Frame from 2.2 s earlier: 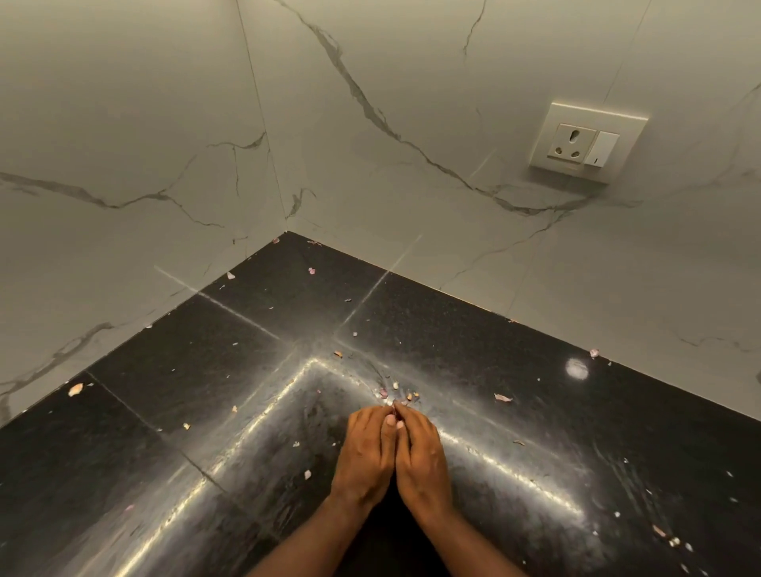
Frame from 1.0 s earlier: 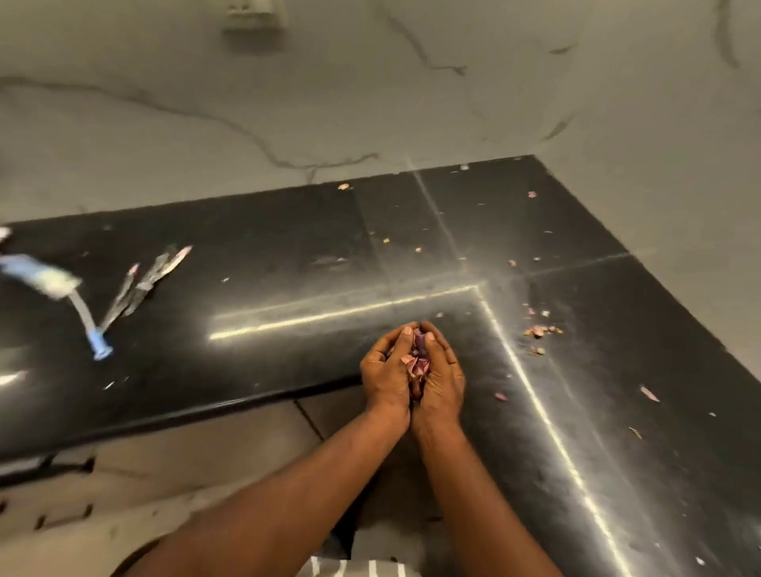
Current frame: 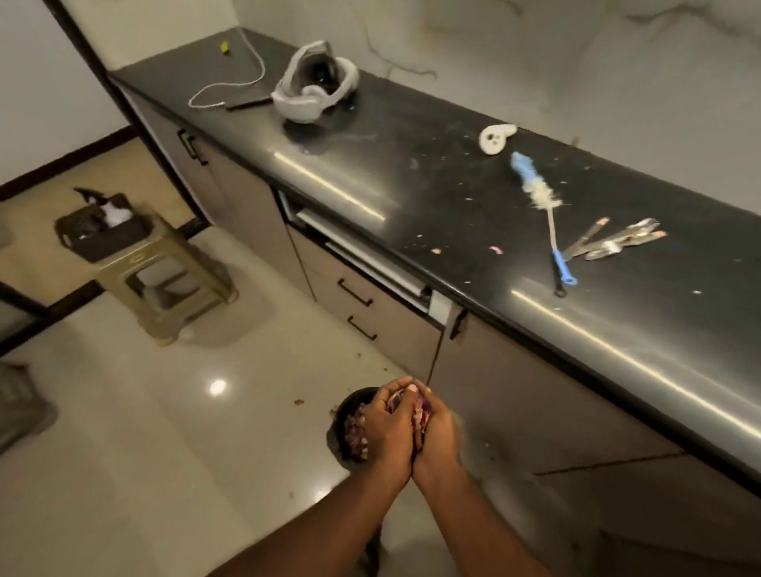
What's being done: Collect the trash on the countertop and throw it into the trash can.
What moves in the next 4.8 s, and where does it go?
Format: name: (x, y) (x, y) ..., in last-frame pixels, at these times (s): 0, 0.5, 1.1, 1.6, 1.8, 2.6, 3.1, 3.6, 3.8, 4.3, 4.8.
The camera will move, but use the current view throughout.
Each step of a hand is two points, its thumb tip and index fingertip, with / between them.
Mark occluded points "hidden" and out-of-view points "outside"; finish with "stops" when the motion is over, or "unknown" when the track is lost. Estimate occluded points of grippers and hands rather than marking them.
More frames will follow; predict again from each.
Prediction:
left hand: (411, 390)/(413, 384) (359, 379)/(365, 373) (309, 367)/(347, 397) (340, 370)/(359, 392) (421, 371)/(451, 385) outside outside outside outside outside outside
right hand: (417, 394)/(402, 391) (369, 386)/(359, 392) (391, 388)/(376, 391) (429, 395)/(416, 395) (490, 401)/(464, 390) outside outside outside outside outside outside

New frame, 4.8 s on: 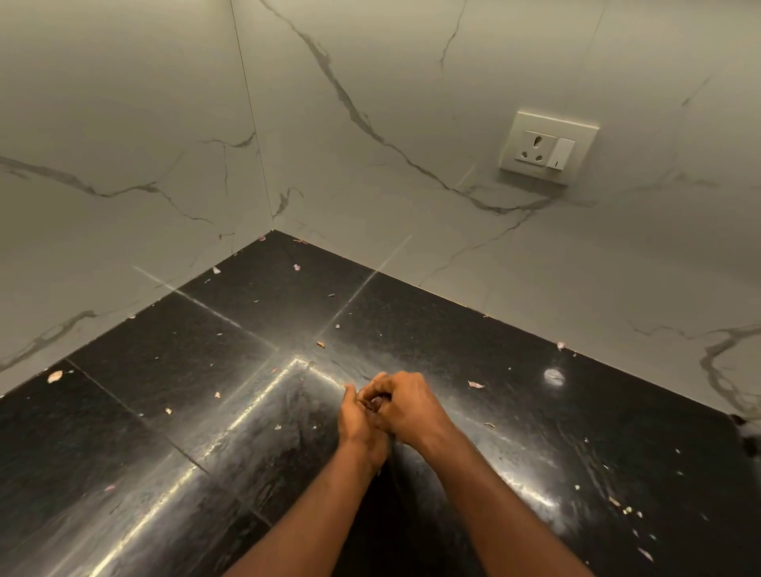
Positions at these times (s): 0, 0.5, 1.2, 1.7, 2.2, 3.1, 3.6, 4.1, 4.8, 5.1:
small bunch of onion peel scraps: (371, 404) (378, 403) (338, 407) (337, 409) (344, 409) (417, 417) (403, 396) (322, 393) (305, 405) (319, 412)
left hand: (350, 385)/(389, 383) (362, 381)/(389, 381) (308, 383)/(344, 377) (301, 386)/(347, 378) (314, 381)/(361, 380) (411, 393)/(442, 392) (391, 374)/(424, 367) (299, 375)/(331, 360) (276, 382)/(309, 368) (289, 388)/(325, 377)
right hand: (378, 411)/(364, 401) (385, 401)/(374, 392) (421, 474)/(444, 445) (389, 411)/(403, 375) (422, 418)/(413, 417) (530, 425)/(534, 406) (474, 453)/(477, 425) (391, 434)/(422, 408) (439, 394)/(447, 373) (409, 436)/(399, 429)

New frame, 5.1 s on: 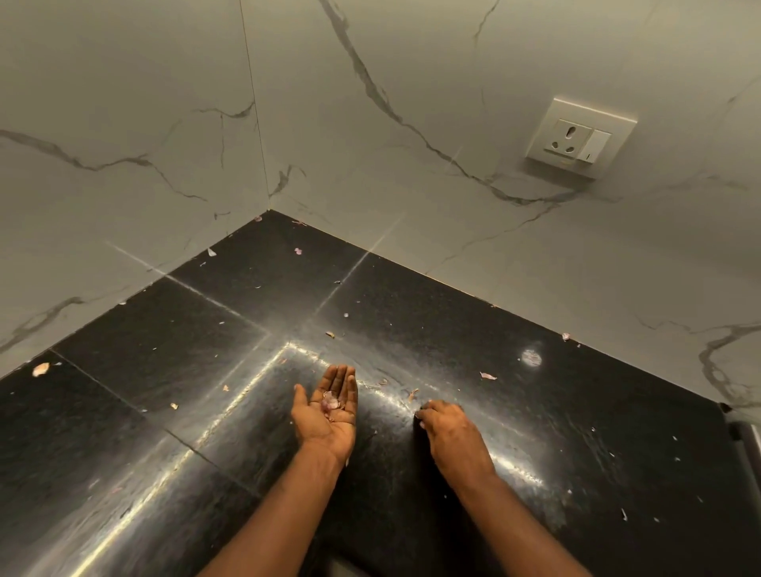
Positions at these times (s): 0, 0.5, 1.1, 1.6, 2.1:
small bunch of onion peel scraps: (329, 403) (289, 464) hidden hidden hidden
left hand: (304, 382)/(341, 370) (255, 447)/(296, 424) outside unknown
right hand: (426, 427)/(416, 421) (331, 444)/(315, 434) outside unknown

